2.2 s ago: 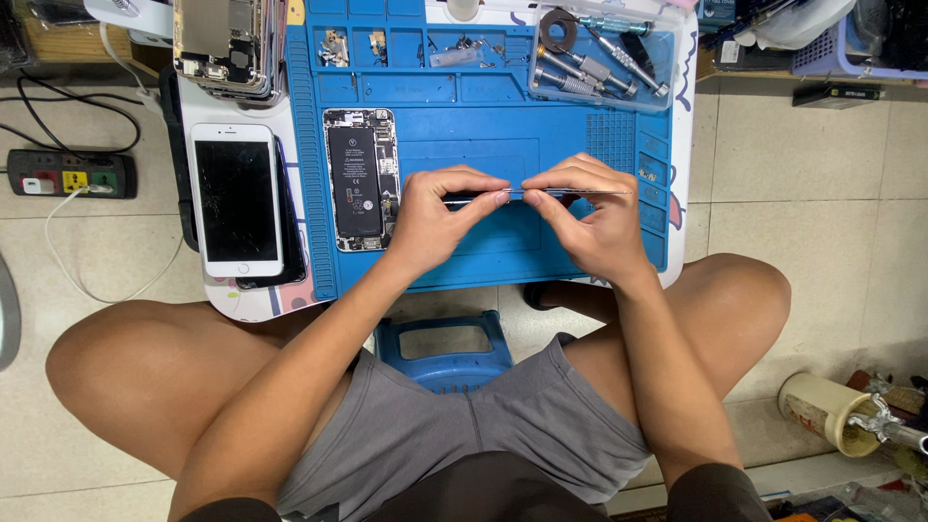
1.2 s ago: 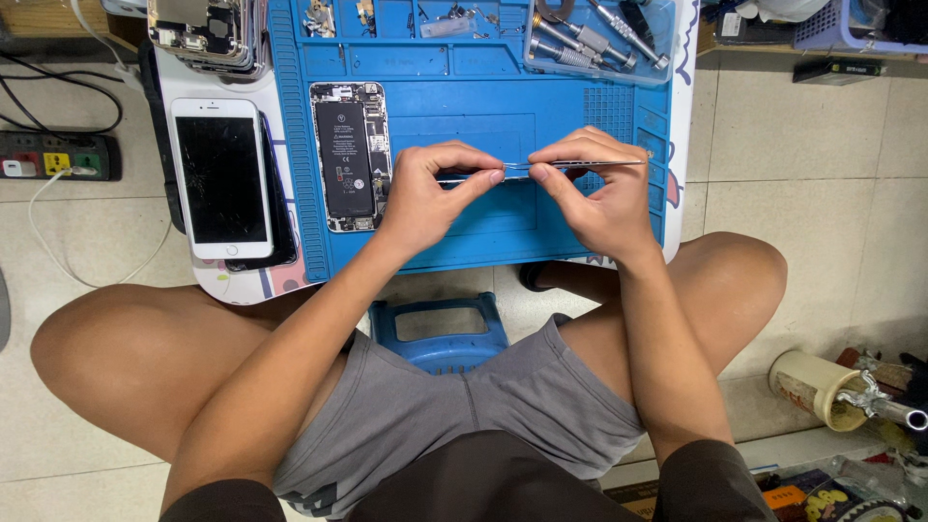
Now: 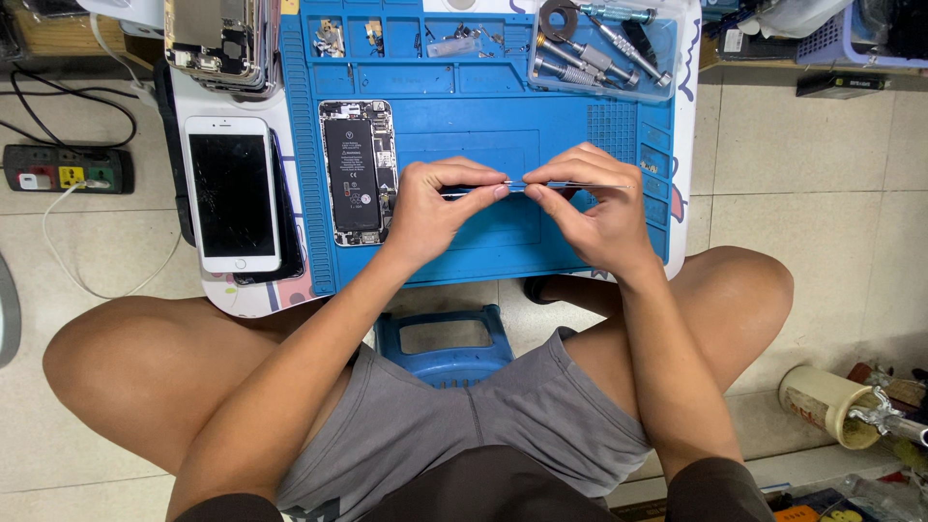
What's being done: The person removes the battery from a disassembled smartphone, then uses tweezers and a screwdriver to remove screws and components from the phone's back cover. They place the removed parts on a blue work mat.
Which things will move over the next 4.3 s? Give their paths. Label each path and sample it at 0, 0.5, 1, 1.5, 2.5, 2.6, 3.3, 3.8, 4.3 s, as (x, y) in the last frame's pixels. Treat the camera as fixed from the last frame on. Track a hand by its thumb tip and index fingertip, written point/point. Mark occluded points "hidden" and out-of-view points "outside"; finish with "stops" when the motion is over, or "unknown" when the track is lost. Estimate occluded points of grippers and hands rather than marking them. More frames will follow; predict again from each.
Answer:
curved metal tweezers: (571, 184) (574, 182) (572, 184) (570, 196) (573, 191) (570, 193) (565, 205) (566, 201) (578, 182)

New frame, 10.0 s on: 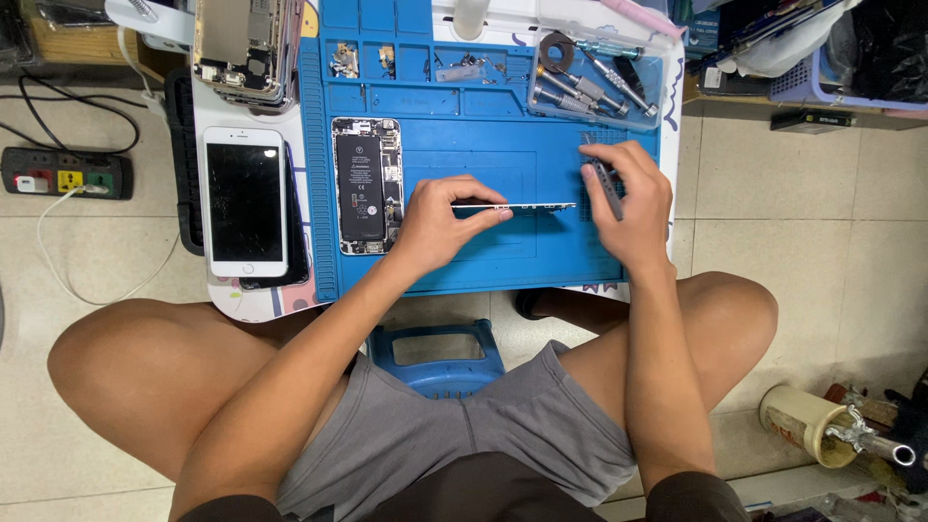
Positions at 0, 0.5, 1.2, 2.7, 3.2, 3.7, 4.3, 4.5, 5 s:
curved metal tweezers: (605, 184) (558, 190) stops
silver precision screwdriver: (592, 90) (592, 90) (630, 82) (579, 151) (575, 149) (573, 154) (566, 159) (561, 161) (547, 168)
right hand: (591, 160)/(581, 150) (576, 182)/(554, 168) (629, 88)/(636, 86) (573, 149)/(618, 94) (573, 154)/(609, 97) (578, 148)/(606, 103) (569, 156)/(614, 109) (561, 163)/(599, 119) (542, 171)/(580, 140)

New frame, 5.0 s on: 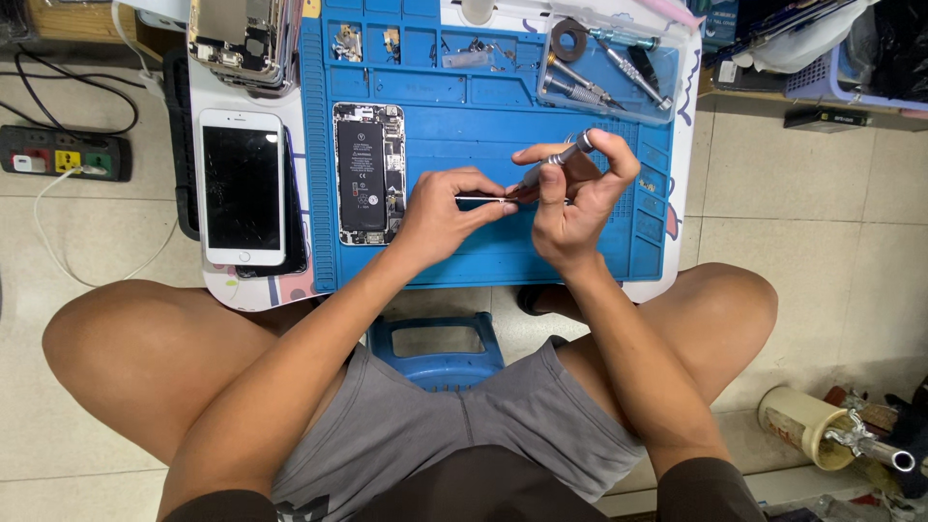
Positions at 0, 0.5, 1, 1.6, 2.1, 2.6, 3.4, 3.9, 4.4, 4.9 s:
silver precision screwdriver: (552, 162) (542, 171) (545, 169) (536, 176) (527, 183) (524, 185) (526, 185) (524, 186) (527, 189) (519, 190)
right hand: (548, 165)/(589, 133) (543, 169)/(578, 138) (543, 171)/(579, 140) (534, 179)/(565, 161) (534, 175)/(559, 168) (539, 184)/(545, 174) (530, 176)/(547, 174) (530, 183)/(549, 178) (528, 179)/(552, 177) (517, 180)/(535, 189)

